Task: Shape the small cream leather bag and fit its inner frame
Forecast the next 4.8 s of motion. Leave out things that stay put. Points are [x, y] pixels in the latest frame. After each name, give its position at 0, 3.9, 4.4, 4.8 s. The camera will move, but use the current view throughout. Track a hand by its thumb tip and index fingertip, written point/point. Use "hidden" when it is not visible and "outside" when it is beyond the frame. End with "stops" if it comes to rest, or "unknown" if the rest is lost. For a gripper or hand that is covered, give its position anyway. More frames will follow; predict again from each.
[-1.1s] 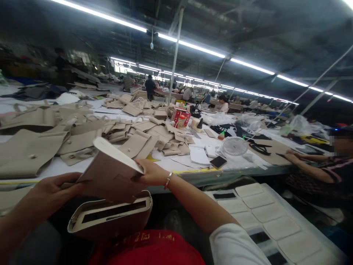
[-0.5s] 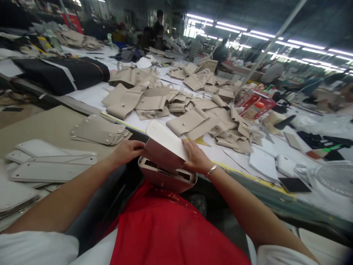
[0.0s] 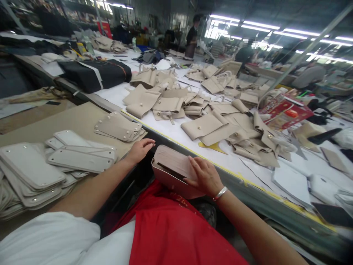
small cream leather bag: [176, 181] [180, 175] stops
cream inner frame insert: [175, 162] [181, 173] stops
left hand: [153, 145]/[155, 142] [158, 157]/[151, 161] stops
right hand: [188, 179]/[190, 158] [212, 178]/[206, 186] [212, 184]/[213, 192] [211, 185]/[212, 192]

